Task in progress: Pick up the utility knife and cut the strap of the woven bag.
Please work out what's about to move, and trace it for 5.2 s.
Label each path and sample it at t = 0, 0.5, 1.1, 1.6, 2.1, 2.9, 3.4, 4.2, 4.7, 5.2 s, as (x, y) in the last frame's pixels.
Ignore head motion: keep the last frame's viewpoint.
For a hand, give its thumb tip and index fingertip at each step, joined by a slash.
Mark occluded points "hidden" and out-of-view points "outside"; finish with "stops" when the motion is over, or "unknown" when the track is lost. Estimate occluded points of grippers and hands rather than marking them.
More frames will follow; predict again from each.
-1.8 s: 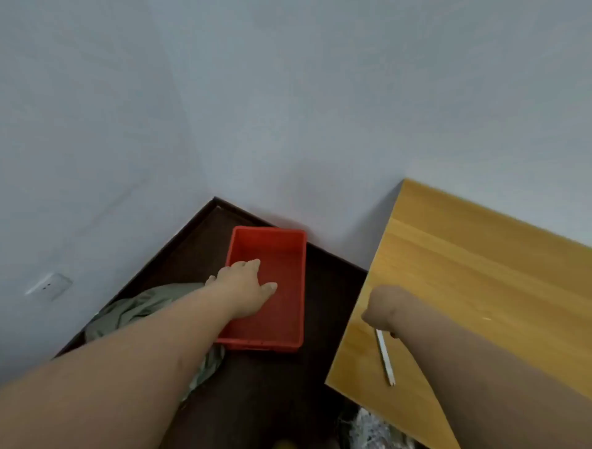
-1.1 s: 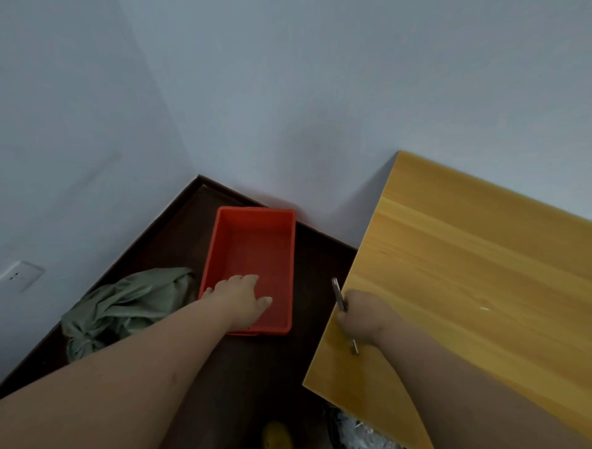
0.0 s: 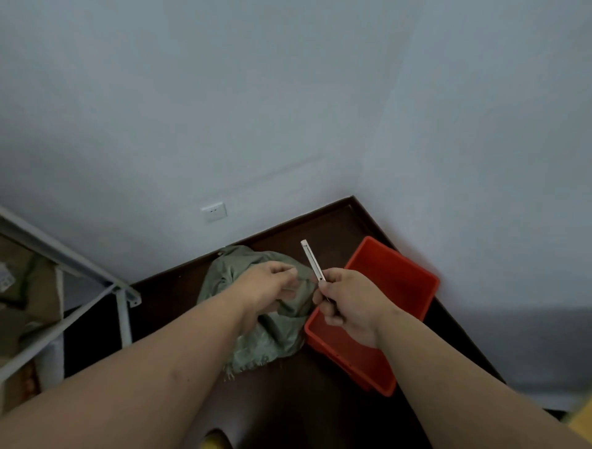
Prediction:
silver utility knife: (319, 275) (252, 255) (253, 285) (247, 289) (234, 288) stops
green woven bag: (259, 319) (259, 319) (259, 319) (252, 299) (255, 302) (253, 297) (251, 293) (254, 292) stops
left hand: (295, 269)/(301, 272) (230, 267)/(237, 276) (229, 296)/(232, 298) (235, 289)/(232, 285) (221, 285)/(223, 291) (221, 275)/(223, 282) (220, 272)/(220, 279) (229, 280)/(227, 280) (227, 275)/(226, 281) (233, 279)/(230, 283)
right hand: (320, 283)/(308, 284) (258, 258)/(253, 274) (256, 290)/(251, 296) (248, 290)/(243, 291) (236, 288)/(233, 289) (237, 287)/(236, 287) (240, 290)/(240, 291) stops

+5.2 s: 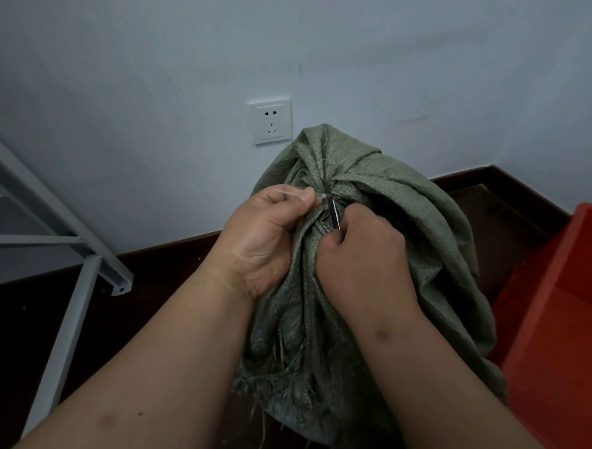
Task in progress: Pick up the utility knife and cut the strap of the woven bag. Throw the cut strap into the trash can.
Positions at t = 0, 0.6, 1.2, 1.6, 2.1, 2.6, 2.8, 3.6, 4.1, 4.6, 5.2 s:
silver utility knife: (337, 222) (330, 241) (331, 239) (337, 232) (337, 237) (360, 232) (365, 237) (356, 244) (363, 244) (376, 201) (542, 309)
green woven bag: (356, 273) (360, 286) (360, 287) (359, 288) (361, 283) (362, 290) (364, 292) (361, 305) (361, 304) (340, 307) (340, 307)
white plastic strap: (313, 195) (307, 214) (308, 215) (319, 217) (303, 201) (317, 220) (318, 224) (319, 248) (300, 231) (316, 192) (460, 293)
left hand: (318, 196)/(311, 201) (304, 204)/(300, 213) (303, 206)/(300, 214) (314, 214)/(313, 220) (295, 202)/(298, 200) (313, 215)/(305, 216) (319, 219)/(306, 224) (316, 245)/(307, 251) (282, 219)/(276, 219) (294, 182)/(280, 183) (490, 300)/(472, 296)
right hand: (334, 220)/(342, 228) (325, 240)/(333, 244) (326, 239)/(336, 247) (330, 229)/(341, 237) (336, 240)/(344, 251) (352, 242)/(353, 247) (328, 242)/(349, 240) (324, 251)/(338, 248) (329, 253)/(352, 239) (335, 201)/(348, 201) (487, 297)/(492, 304)

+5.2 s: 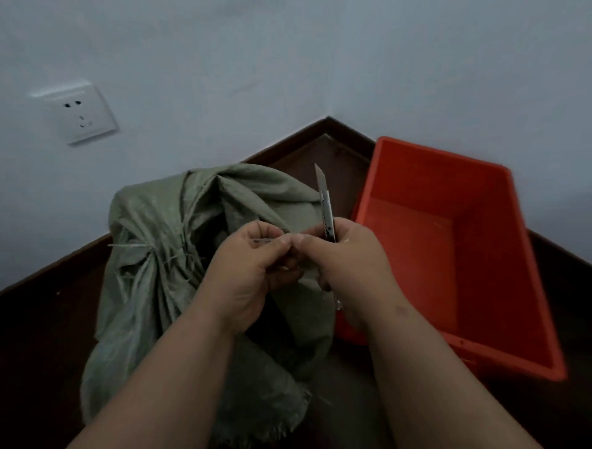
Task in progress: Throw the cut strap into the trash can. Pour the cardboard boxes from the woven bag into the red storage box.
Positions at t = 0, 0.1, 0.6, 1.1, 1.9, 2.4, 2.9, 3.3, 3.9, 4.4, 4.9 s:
silver utility knife: (329, 231) (361, 255) outside outside outside outside outside hidden hidden hidden hidden
green woven bag: (204, 278) (204, 278) (204, 278) (204, 278) (204, 278) (204, 278) (204, 278) (204, 278) (204, 278) (204, 278) (223, 308)
white plastic strap: (278, 240) (312, 263) (551, 370) outside hidden hidden hidden hidden hidden hidden hidden
left hand: (298, 238)/(287, 238) (327, 258)/(314, 260) (539, 357)/(538, 355) outside outside outside outside unknown
right hand: (294, 236)/(299, 240) (320, 257)/(326, 264) (574, 390)/(565, 378) outside outside outside outside unknown

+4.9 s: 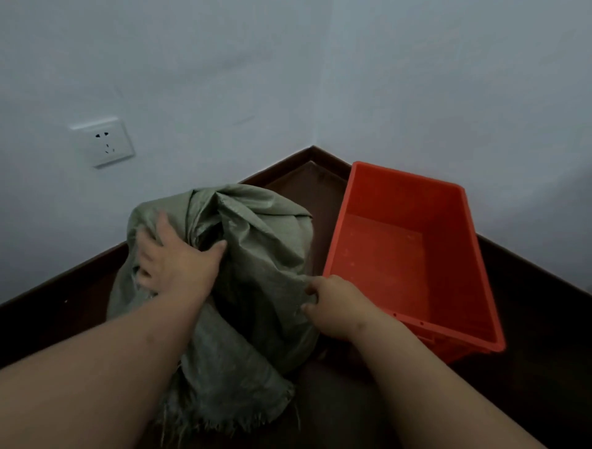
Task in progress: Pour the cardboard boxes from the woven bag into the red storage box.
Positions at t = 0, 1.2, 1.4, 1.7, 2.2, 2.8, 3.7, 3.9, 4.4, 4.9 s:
green woven bag: (222, 296) (199, 277) (183, 185) hidden outside outside outside (457, 49) (460, 25) outside
left hand: (226, 239)/(160, 211) (78, 151)/(74, 221) outside/(5, 249) outside outside outside outside outside (375, 8)/(378, 4) outside
right hand: (300, 304)/(304, 291) (211, 180)/(224, 166) (155, 55)/(156, 76) unknown

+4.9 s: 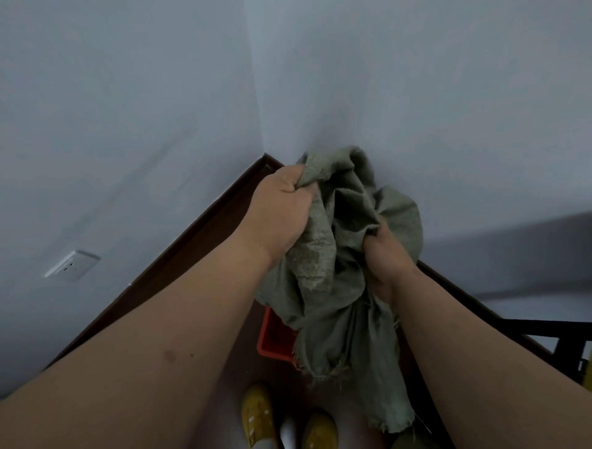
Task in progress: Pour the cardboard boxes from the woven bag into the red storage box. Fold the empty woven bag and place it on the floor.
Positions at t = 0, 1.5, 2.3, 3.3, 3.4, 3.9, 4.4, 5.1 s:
green woven bag: (338, 268) (339, 295) (359, 304) (404, 267) (414, 275) (386, 327) (469, 308) outside
left hand: (314, 181)/(334, 182) (318, 210)/(337, 251) (349, 297)/(352, 277) (379, 174)/(392, 174) (383, 169)/(401, 179) (388, 231)/(423, 225) outside unknown
right hand: (352, 226)/(355, 213) (362, 242)/(351, 242) (381, 222)/(375, 224) (514, 112)/(493, 104) (501, 127)/(477, 123) (445, 243)/(428, 173) unknown

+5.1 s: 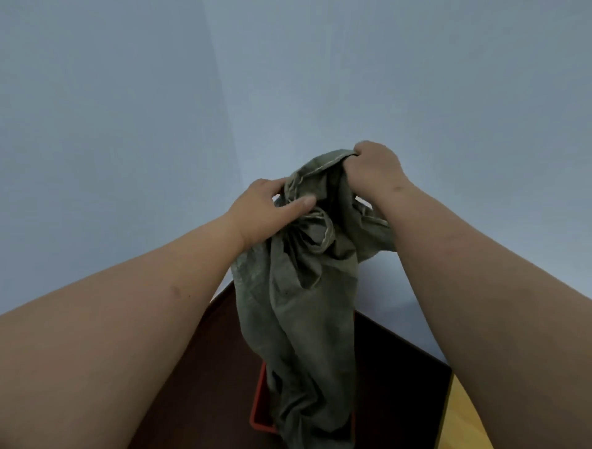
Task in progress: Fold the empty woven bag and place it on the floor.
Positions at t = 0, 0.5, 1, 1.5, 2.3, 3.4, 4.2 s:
green woven bag: (305, 296) (308, 282) (294, 292) (280, 269) (108, 241) (69, 303) (75, 315)
left hand: (316, 195)/(301, 184) (255, 251)/(224, 259) (263, 197)/(251, 179) (144, 129)/(152, 136) outside outside (16, 216)/(29, 209)
right hand: (354, 163)/(353, 169) (383, 87)/(378, 89) (353, 65)/(353, 76) (373, 20)/(376, 27) outside (78, 156)/(96, 173) outside/(12, 223)

